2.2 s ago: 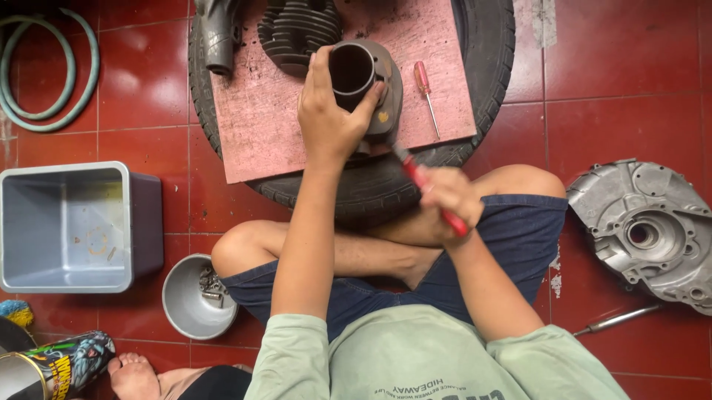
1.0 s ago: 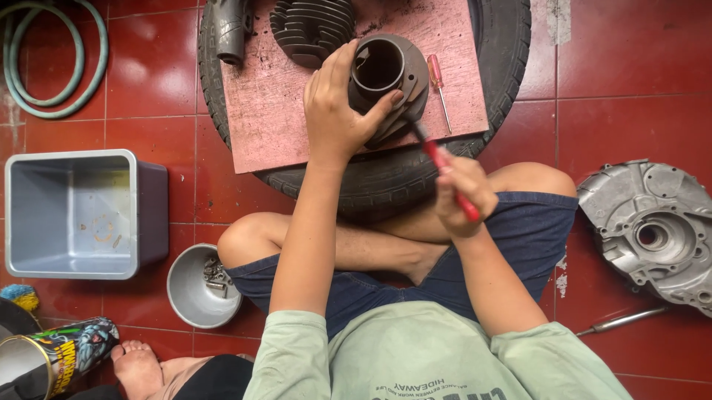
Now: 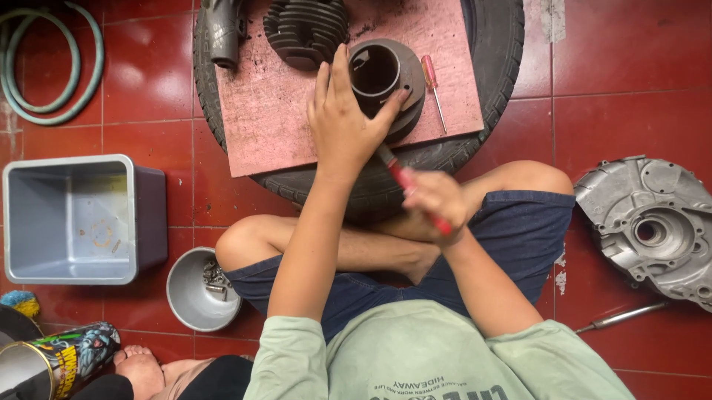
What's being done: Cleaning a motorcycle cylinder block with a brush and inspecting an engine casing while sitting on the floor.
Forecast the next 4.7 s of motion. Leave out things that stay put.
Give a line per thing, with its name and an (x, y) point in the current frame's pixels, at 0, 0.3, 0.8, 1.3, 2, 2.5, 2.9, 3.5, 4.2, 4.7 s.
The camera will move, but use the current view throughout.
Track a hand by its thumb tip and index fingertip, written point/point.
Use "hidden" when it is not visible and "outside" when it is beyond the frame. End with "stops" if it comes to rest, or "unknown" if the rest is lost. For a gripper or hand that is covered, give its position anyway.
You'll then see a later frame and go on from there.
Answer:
red-handled paintbrush: (409, 186) (408, 185) (450, 169) (434, 185) (437, 156) (402, 186) (403, 192) (447, 151) (448, 151) (417, 184)
left hand: (407, 96)/(341, 50) (404, 96)/(354, 47) (391, 102)/(342, 49) (391, 100)/(353, 56) (405, 80)/(331, 50) (407, 83)/(342, 43) (412, 85)/(339, 49) (405, 79)/(340, 51) (402, 100)/(339, 58) (394, 104)/(351, 52)
right hand: (403, 203)/(406, 200) (402, 206)/(407, 196) (446, 174)/(448, 172) (428, 196)/(427, 193) (430, 170)/(432, 168) (397, 201)/(399, 199) (396, 208)/(399, 202) (440, 165)/(442, 160) (445, 166)/(448, 162) (406, 193)/(411, 187)

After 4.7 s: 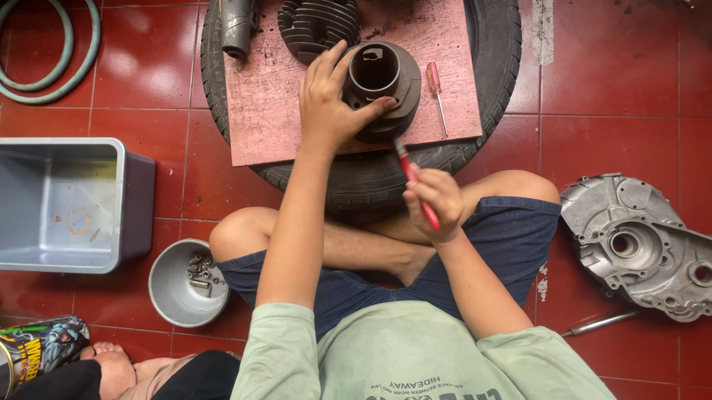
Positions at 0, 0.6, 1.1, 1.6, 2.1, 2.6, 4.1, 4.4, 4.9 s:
dark metal cylinder block: (382, 90) (378, 100) (368, 110) (365, 114) (363, 116) (363, 116) (364, 120) (363, 115) (360, 117)
red-handled paintbrush: (414, 181) (490, 117) (486, 101) (455, 118) (474, 115) (447, 129) (466, 121) stops
left hand: (396, 103)/(359, 51) (400, 94)/(358, 53) (401, 99)/(359, 54) (377, 120)/(378, 84) (388, 109)/(379, 100) (380, 99)/(371, 89) (382, 111)/(369, 90) (374, 112)/(367, 87) (373, 102)/(343, 67)
right hand: (402, 189)/(408, 184) (483, 113)/(501, 113) (494, 86)/(500, 90) (452, 110)/(459, 114) (474, 101)/(482, 108) (435, 123)/(447, 125) (460, 108)/(470, 113) stops

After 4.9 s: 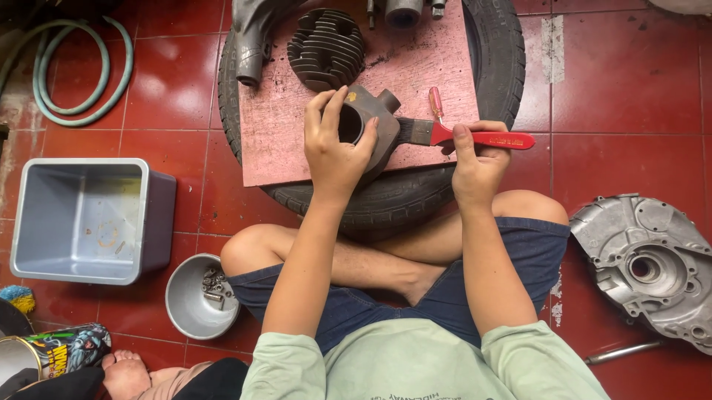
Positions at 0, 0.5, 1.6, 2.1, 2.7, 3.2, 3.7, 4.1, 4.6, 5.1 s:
dark metal cylinder block: (363, 132) (349, 139) (348, 139) (346, 143) (348, 141) (348, 144) (350, 145) (346, 146) (353, 140) (351, 143)
red-handled paintbrush: (463, 137) (473, 137) (379, 105) (362, 127) (362, 117) (350, 133) (344, 111) (348, 118) (359, 101) (355, 111)
left hand: (375, 118)/(346, 88) (294, 131)/(323, 97) (296, 128)/(329, 102) (303, 126)/(335, 103) (301, 124)/(329, 101) (304, 123)/(334, 105) (308, 124)/(333, 106) (304, 125)/(334, 104) stops
right hand: (461, 123)/(467, 130) (468, 123)/(473, 130) (383, 73)/(378, 96) (350, 142)/(353, 121) (335, 117)/(354, 123) (327, 132)/(344, 135) (322, 116)/(334, 116) (338, 116)/(353, 124) (357, 75)/(362, 86) (346, 93)/(351, 103)

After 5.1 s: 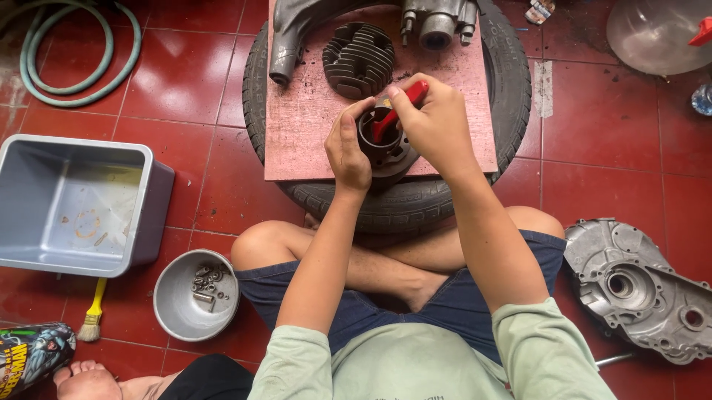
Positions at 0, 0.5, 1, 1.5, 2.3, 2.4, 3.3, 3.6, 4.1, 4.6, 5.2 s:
red-handled paintbrush: (398, 111) (418, 98) (434, 104) (401, 122) (393, 130) (413, 119) (405, 115) (402, 114) (394, 127) (394, 124) (410, 112)
right hand: (393, 93)/(394, 103) (434, 72)/(433, 82) (438, 104)/(445, 87) (394, 129)/(392, 121) (391, 134)/(387, 128) (405, 126)/(403, 120) (397, 123)/(401, 118) (387, 112)/(395, 111) (378, 130)/(386, 120) (387, 135)/(386, 118) (414, 89)/(415, 96)

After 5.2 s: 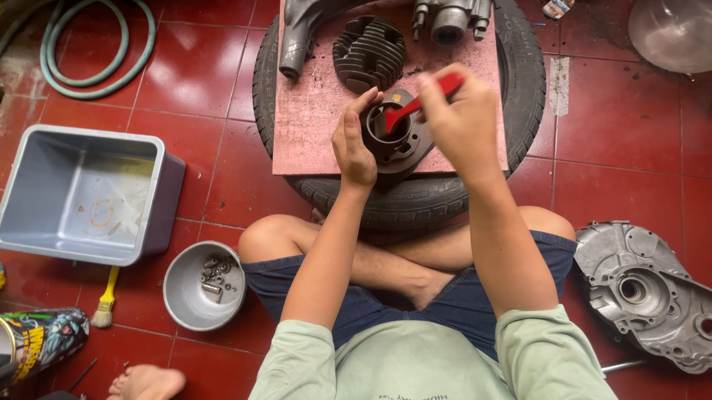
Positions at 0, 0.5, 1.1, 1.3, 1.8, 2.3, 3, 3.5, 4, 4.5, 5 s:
dark metal cylinder block: (397, 134) (396, 134) (392, 137) (391, 140) (396, 139) (391, 138) (397, 138) (384, 148) (382, 142) (394, 139) (395, 138)
red-handled paintbrush: (416, 104) (417, 105) (410, 102) (399, 97) (410, 91) (401, 107) (414, 101) (366, 129) (381, 120) (419, 98) (434, 95)
left hand: (349, 116)/(376, 91) (347, 115)/(375, 91) (381, 138)/(383, 94) (384, 139)/(384, 96) (358, 131)/(365, 91) (367, 131)/(368, 94) (374, 123)/(372, 97) (341, 110)/(371, 91) (338, 110)/(368, 91) (344, 108)/(373, 90) (364, 114)/(377, 93)
right hand: (421, 81)/(421, 89) (423, 83)/(424, 93) (399, 110)/(412, 93) (378, 110)/(402, 104) (397, 79)/(410, 83) (386, 104)/(394, 103) (405, 92)/(413, 92) (366, 124)/(371, 122) (368, 123)/(371, 112) (391, 103)/(401, 97) (417, 95)/(432, 88)

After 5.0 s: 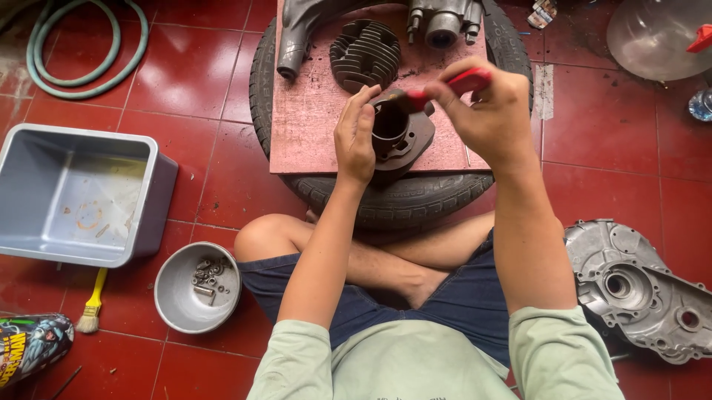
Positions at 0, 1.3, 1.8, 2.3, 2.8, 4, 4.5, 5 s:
dark metal cylinder block: (397, 134) (395, 126) (398, 118) (402, 123) (405, 118) (404, 120) (400, 115) (402, 114)
red-handled paintbrush: (439, 91) (459, 153) (425, 171) (453, 160) (416, 182) (455, 168) (428, 180) (471, 166)
left hand: (368, 109)/(381, 89) (398, 175)/(357, 100) (429, 159)/(361, 116) (415, 168)/(364, 107) (401, 169)/(365, 83) (390, 163)/(369, 84) (404, 161)/(367, 98) (401, 166)/(364, 96)
right hand: (423, 91)/(438, 84) (454, 152)/(464, 157) (424, 174)/(430, 175) (444, 164)/(451, 166) (414, 190)/(417, 191) (448, 168)/(454, 168) (421, 183)/(430, 186) (480, 163)/(483, 169)

